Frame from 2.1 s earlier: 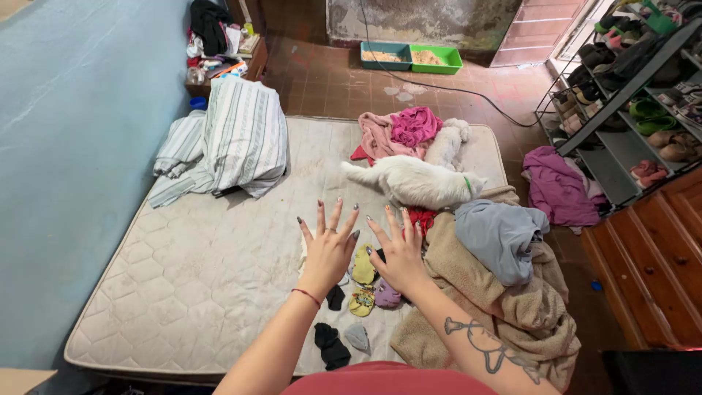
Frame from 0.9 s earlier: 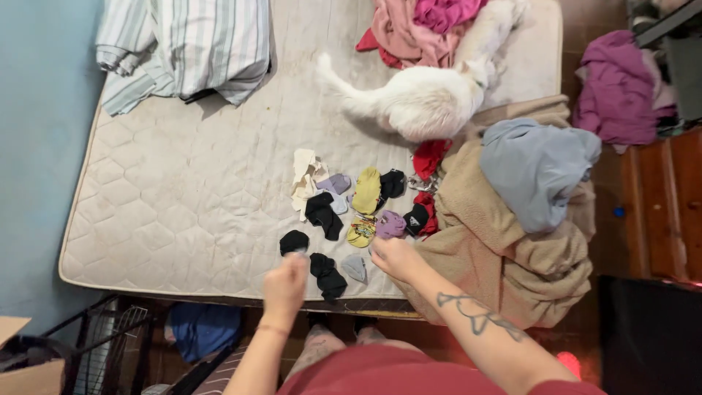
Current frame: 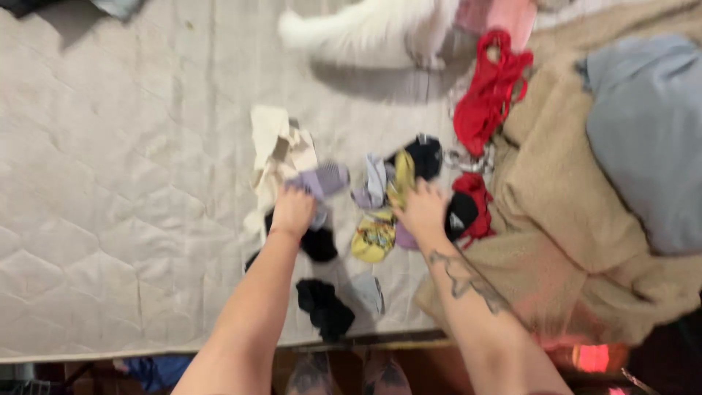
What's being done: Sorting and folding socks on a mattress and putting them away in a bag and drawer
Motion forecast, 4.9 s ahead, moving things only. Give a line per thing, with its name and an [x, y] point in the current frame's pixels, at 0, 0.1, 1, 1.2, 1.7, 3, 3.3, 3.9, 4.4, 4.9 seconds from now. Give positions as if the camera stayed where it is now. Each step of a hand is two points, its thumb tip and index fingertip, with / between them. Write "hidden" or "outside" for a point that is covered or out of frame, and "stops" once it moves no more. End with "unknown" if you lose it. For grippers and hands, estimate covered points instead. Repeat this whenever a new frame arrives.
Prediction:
lavender striped sock: [322, 181] [319, 199] [305, 223] [315, 297] outside hidden hidden hidden hidden hidden
lavender striped sock: [367, 197] [367, 197] [396, 210] outside hidden hidden hidden hidden hidden hidden
yellow cartoon sock: [401, 179] [422, 193] hidden hidden hidden hidden hidden [401, 150] stops
left hand: [309, 205]/[306, 208] [298, 218]/[296, 218] [296, 204]/[260, 154] [309, 303]/[311, 211] unknown
right hand: [397, 210]/[408, 189] [409, 212]/[422, 195] [407, 183]/[393, 165] outside/[592, 143] unknown

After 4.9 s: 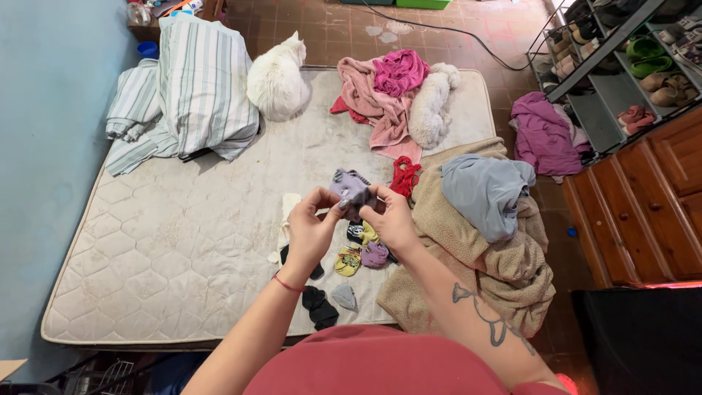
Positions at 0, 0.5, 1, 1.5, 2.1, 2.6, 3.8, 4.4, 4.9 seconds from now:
lavender striped sock: [351, 191] [366, 216] [333, 211] [334, 259] [336, 247] stops
lavender striped sock: [351, 191] [366, 216] [333, 211] [334, 259] [336, 247] stops
pale blue sock: [311, 252] [311, 252] [311, 252] [311, 252] [319, 241] [327, 217] [342, 222] [348, 207] [335, 232]
pale blue sock: [344, 209] [344, 209] [344, 209] [344, 209] [335, 226] [347, 202] [341, 221] [347, 207] [334, 231]
left hand: [343, 204]/[339, 204] [365, 247]/[363, 250] [335, 216]/[341, 208] [299, 283]/[300, 288] [318, 248]/[315, 245] [325, 214]/[334, 217] [344, 214]/[357, 212] [334, 212]/[336, 211] [324, 213]/[333, 216]
right hand: [360, 209]/[357, 199] [386, 203]/[362, 201] [355, 211]/[334, 207] [345, 264]/[343, 262] [348, 235]/[349, 234] [357, 212]/[357, 193] [348, 224]/[348, 211] [355, 208]/[358, 198] [355, 217]/[344, 211]

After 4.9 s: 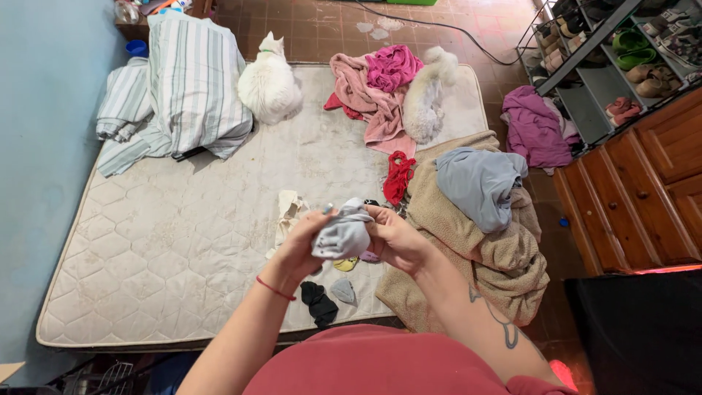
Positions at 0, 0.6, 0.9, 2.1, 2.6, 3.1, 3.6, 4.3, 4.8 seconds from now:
pale blue sock: [342, 234] [343, 211] [348, 212] [329, 230] stops
pale blue sock: [342, 234] [343, 211] [348, 212] [329, 230] stops
yellow cartoon sock: [371, 231] [371, 231] [371, 231] [371, 231] [370, 243] [384, 225] [370, 249] [365, 225] [379, 204]
yellow cartoon sock: [346, 263] [346, 263] [346, 263] [335, 271] [327, 267] [341, 238] [341, 224] [365, 216] [380, 204]
left hand: [330, 213]/[340, 216] [337, 205]/[339, 188] [346, 221]/[344, 193] [332, 287]/[331, 280] [332, 287]/[328, 277] [336, 238]/[338, 240] [335, 227]/[350, 216] [325, 227]/[335, 221] [352, 221]/[372, 205]
right hand: [366, 217]/[353, 211] [352, 209]/[341, 204] [357, 204]/[359, 193] [343, 280]/[345, 277] [370, 250]/[373, 250] [362, 238]/[353, 233] [354, 231]/[366, 214] [397, 211]/[402, 202] [381, 207]/[389, 198]

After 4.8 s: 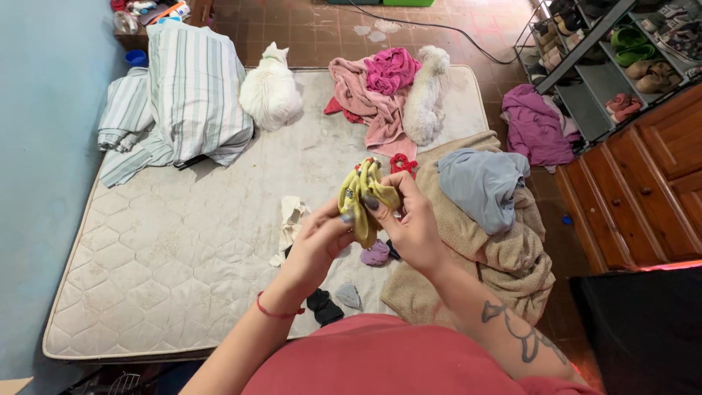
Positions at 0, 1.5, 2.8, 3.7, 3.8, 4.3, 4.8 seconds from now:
yellow cartoon sock: [367, 197] [330, 252] [361, 252] [354, 248] stops
yellow cartoon sock: [367, 197] [330, 253] [362, 252] [354, 248] stops
black sock with small logo: [328, 313] [328, 313] [328, 313] [322, 291] [320, 277] [318, 250] [326, 251]
black ankle sock: [318, 300] [318, 300] [318, 300] [346, 279] [358, 260] [349, 246] [345, 241]
left hand: [340, 215]/[361, 200] [303, 226]/[331, 228] [284, 265]/[285, 257] [315, 302]/[319, 305] [312, 289]/[314, 293] [311, 260]/[310, 266] [309, 258]/[313, 261]
right hand: [369, 201]/[378, 191] [351, 236]/[340, 243] [360, 254]/[364, 244] [358, 291]/[352, 293] [360, 271]/[358, 275] [355, 265]/[356, 261] [344, 257]/[350, 258]

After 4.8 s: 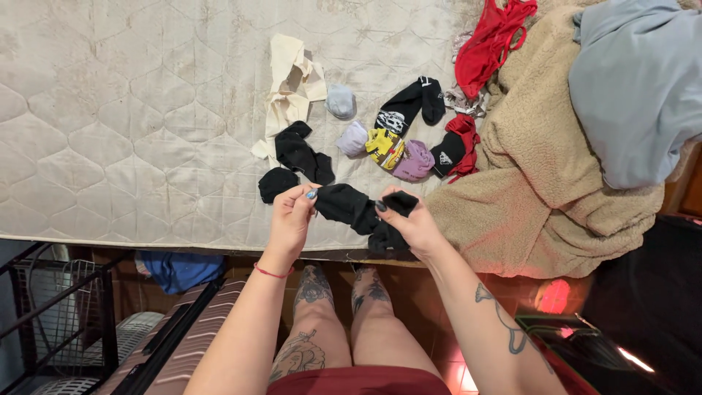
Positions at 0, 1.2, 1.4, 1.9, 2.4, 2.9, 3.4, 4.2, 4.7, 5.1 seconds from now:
black sock with small logo: [347, 206] [371, 206] [372, 196] [359, 217] [362, 223] [345, 225] [313, 180] stops
black ankle sock: [393, 223] [459, 201] [440, 204] [401, 237] [391, 250] [382, 231] [347, 237] [385, 189] [378, 181] [378, 181]
rolled black sock bundle: [278, 184] [278, 184] [278, 184] [278, 184] [278, 184] [278, 184] [278, 184] [281, 184] [293, 189] [372, 103]
left hand: [314, 195]/[319, 202] [281, 184]/[310, 191] [294, 192]/[330, 183] [353, 279]/[359, 260] [336, 292]/[343, 281] [319, 275]/[331, 252] [334, 247]/[334, 242] [280, 190]/[270, 183] [266, 221]/[270, 220] [300, 167]/[285, 170]
right hand: [375, 210]/[383, 208] [460, 168]/[449, 183] [444, 169]/[434, 180] [395, 209]/[386, 216] [392, 208]/[380, 199] [373, 222]/[376, 214] [352, 222]/[349, 210] [397, 194]/[406, 186] [312, 188]/[310, 177] [359, 182]/[368, 175]

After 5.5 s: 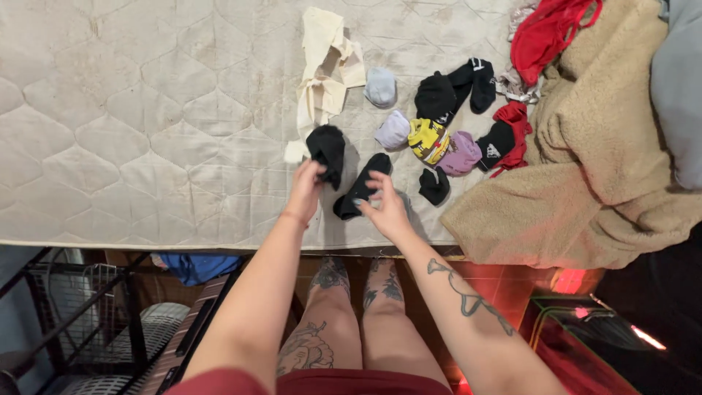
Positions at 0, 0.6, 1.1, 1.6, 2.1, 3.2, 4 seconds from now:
black sock with small logo: [362, 185] [362, 185] [362, 185] [362, 185] [362, 185] [389, 181] [414, 240]
black sock with small logo: [327, 151] [349, 179] [373, 219] [406, 242] [378, 248] [443, 329] [430, 215]
left hand: [318, 166]/[320, 165] [314, 191]/[313, 165] [321, 233]/[326, 210] [398, 266]/[397, 256] [358, 220]/[355, 221] [381, 175]/[386, 177] [423, 225]/[430, 217]
right hand: [359, 203]/[372, 175] [367, 196]/[357, 183] [411, 219]/[414, 214] [415, 227]/[421, 220] [414, 252]/[398, 227] [432, 326]/[427, 301] [449, 177]/[455, 163]

